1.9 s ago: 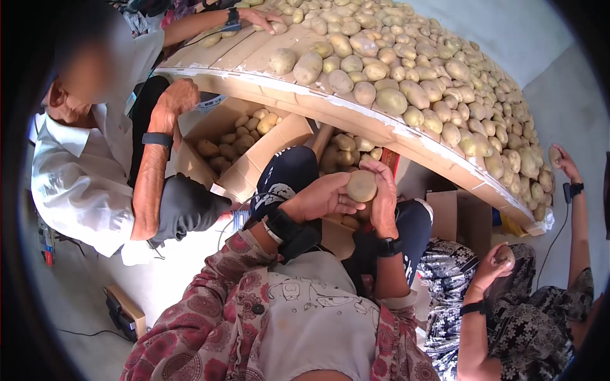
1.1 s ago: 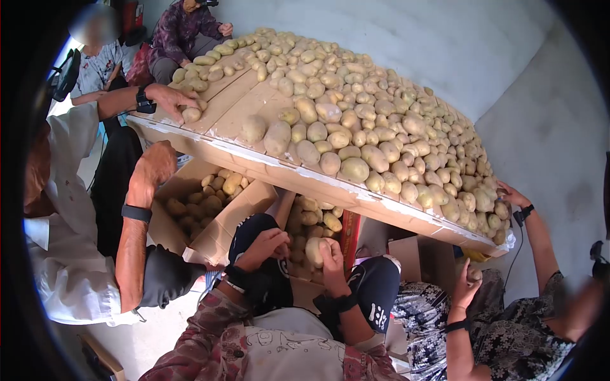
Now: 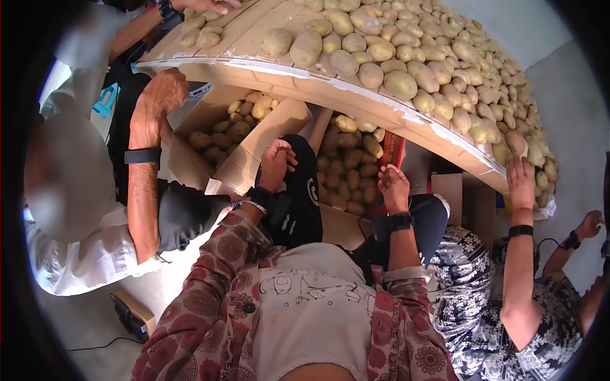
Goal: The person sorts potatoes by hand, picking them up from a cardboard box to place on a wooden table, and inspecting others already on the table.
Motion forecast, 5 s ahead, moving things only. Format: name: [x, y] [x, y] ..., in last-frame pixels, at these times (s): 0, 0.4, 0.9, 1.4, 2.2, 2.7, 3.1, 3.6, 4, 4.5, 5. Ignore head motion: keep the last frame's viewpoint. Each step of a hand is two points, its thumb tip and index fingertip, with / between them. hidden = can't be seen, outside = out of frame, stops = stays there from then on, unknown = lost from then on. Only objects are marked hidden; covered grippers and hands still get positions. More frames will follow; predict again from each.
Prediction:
pale greenish potato: hidden hidden hidden hidden [340, 172] [316, 147] [316, 149] [352, 158] [320, 161] [348, 176] [423, 89]
left hand: [285, 151]/[291, 148] [286, 156]/[291, 162] [293, 159]/[299, 162] [296, 164]/[302, 168] [345, 157]/[362, 171] [320, 143]/[339, 135] [310, 128]/[345, 126] [332, 141]/[357, 156] [321, 133]/[351, 150] [303, 127]/[326, 134] [292, 153]/[300, 150]
right hand: [391, 169]/[389, 166] [372, 169]/[370, 168] [310, 195]/[309, 187] [319, 189]/[316, 180] [364, 162]/[352, 163] [379, 153]/[360, 151] [373, 154]/[353, 158] [407, 149]/[373, 144] [405, 149]/[382, 143] [377, 161]/[364, 166] [459, 90]/[428, 75]

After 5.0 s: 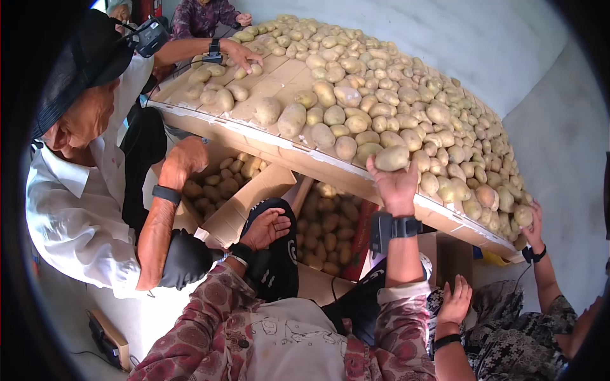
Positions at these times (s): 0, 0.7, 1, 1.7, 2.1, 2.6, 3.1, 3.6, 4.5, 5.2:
pale greenish potato: [392, 158] [376, 119] stops
oval yellow potato: hidden hidden hidden hidden [317, 237] [346, 238] [314, 218] [333, 227] [347, 235] hidden
left hand: [275, 213]/[282, 211] [274, 207]/[283, 206] [273, 206]/[282, 205] [275, 203]/[283, 202] [277, 212]/[283, 210] [324, 227]/[337, 244] [310, 208]/[318, 207] [313, 216]/[326, 229] [280, 216]/[284, 214] [269, 205]/[277, 201]
right hand: [416, 157]/[390, 147] [374, 213]/[369, 213] [340, 232]/[340, 234] [334, 254]/[338, 244] [315, 233]/[312, 230] [366, 215]/[357, 224] [345, 220]/[324, 221] [361, 217]/[345, 219] [358, 221]/[340, 223] [393, 163]/[389, 162]

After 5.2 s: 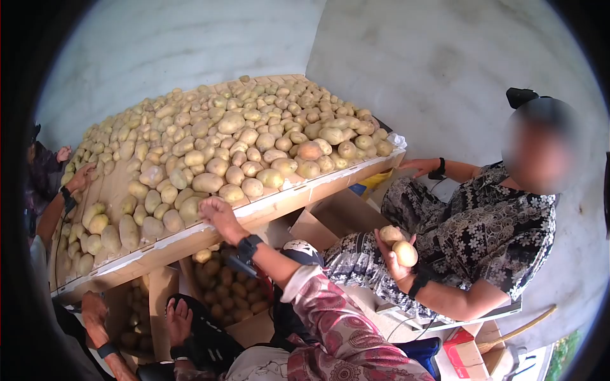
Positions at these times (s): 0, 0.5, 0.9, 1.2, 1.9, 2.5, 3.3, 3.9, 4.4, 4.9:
oval golden potato: hidden hidden hidden hidden hidden hidden [204, 293] [205, 300] [212, 308] [208, 299]
left hand: [169, 307]/[171, 299] [171, 308]/[173, 299] [170, 307]/[173, 299] [172, 309]/[175, 301] [173, 315]/[176, 305] [184, 301]/[185, 295] [200, 303]/[214, 301] [173, 292]/[172, 282] [196, 302]/[209, 301] [167, 291]/[169, 287]
right hand: [203, 206]/[200, 207] [234, 313]/[233, 313] [239, 309]/[236, 309] [243, 304]/[239, 302] [309, 135]/[303, 134] [297, 145]/[292, 148] [197, 276]/[195, 281] [202, 281]/[193, 296] [209, 272]/[199, 284] [207, 280]/[198, 295]

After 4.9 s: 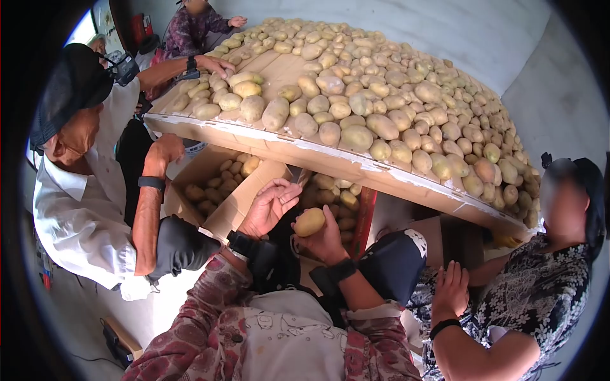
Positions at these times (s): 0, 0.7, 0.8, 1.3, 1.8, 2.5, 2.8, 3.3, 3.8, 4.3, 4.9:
oval golden potato: [309, 222] [289, 203] [295, 210] [302, 227] [308, 223] [303, 218] [345, 204] [389, 107] [383, 109] stops
left hand: [280, 187]/[286, 186] [278, 189]/[285, 186] [283, 195]/[290, 191] [300, 207]/[308, 215] [278, 190]/[284, 189] [283, 192]/[290, 189] [268, 197]/[273, 197] [268, 195]/[271, 193] stops
right hand: [324, 206]/[304, 212] [315, 207]/[299, 213] [317, 204]/[297, 211] [331, 199]/[316, 205] [324, 201]/[308, 204] [314, 201]/[297, 206] [362, 185]/[341, 186] [403, 110]/[409, 106] [390, 167]/[382, 168] [331, 221]/[331, 219] [292, 240]/[295, 236]

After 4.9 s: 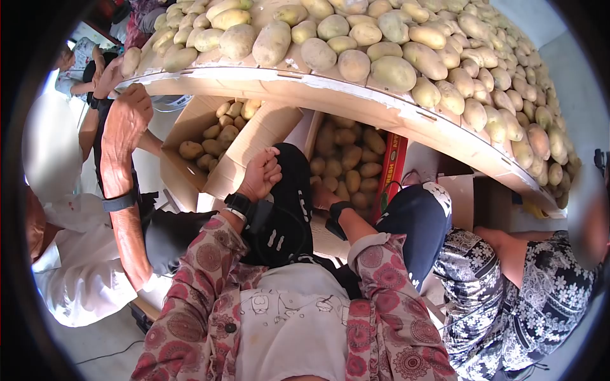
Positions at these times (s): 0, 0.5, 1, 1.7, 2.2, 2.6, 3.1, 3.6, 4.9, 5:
large oblong potato: hidden [358, 167] [381, 179] [333, 200] [327, 195] [323, 167] [333, 166] [344, 168] [341, 193] [343, 193]
left hand: [273, 151]/[276, 152] [272, 155]/[275, 157] [360, 199]/[367, 196] [330, 178]/[352, 188] [332, 179]/[349, 178] [328, 191]/[316, 152] [315, 171]/[322, 143] [324, 180]/[325, 145] [325, 181]/[329, 189] [334, 188]/[333, 192]
right hand: [305, 195]/[309, 188] [379, 152]/[359, 149] [405, 165]/[379, 147] [346, 181]/[328, 170] [348, 170]/[328, 167] [363, 158]/[345, 151] [356, 175]/[355, 148] [359, 189]/[367, 152] [339, 196]/[338, 179] [345, 190]/[340, 179]

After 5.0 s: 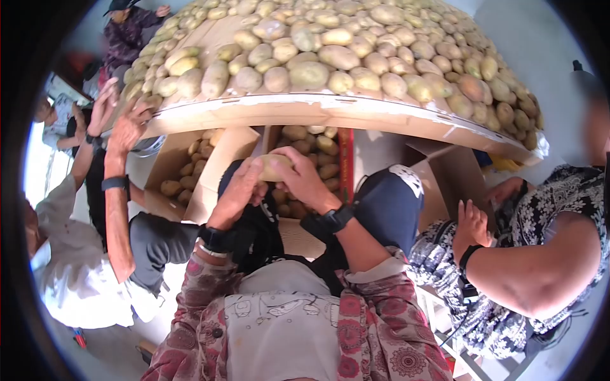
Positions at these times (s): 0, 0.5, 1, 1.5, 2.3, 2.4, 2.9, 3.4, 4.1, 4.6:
large oblong potato: [274, 168] [278, 181] [277, 179] [267, 166] [269, 168] [269, 169] [270, 174] [266, 171] stops
left hand: [259, 159]/[268, 170] [262, 171]/[277, 188] [270, 175]/[282, 165] [249, 153]/[263, 158] [251, 168]/[260, 158] [252, 170]/[261, 159] [254, 171]/[261, 162] [250, 166]/[258, 164] [251, 166]/[260, 167] [247, 159]/[262, 163]
right hand: [273, 164]/[272, 160] [291, 149]/[276, 185] [289, 147]/[266, 188] [295, 138]/[284, 156] [280, 148]/[273, 161] [281, 148]/[272, 162] [281, 153]/[272, 168] [275, 162]/[269, 165] [277, 158]/[268, 177] [277, 158]/[269, 162]

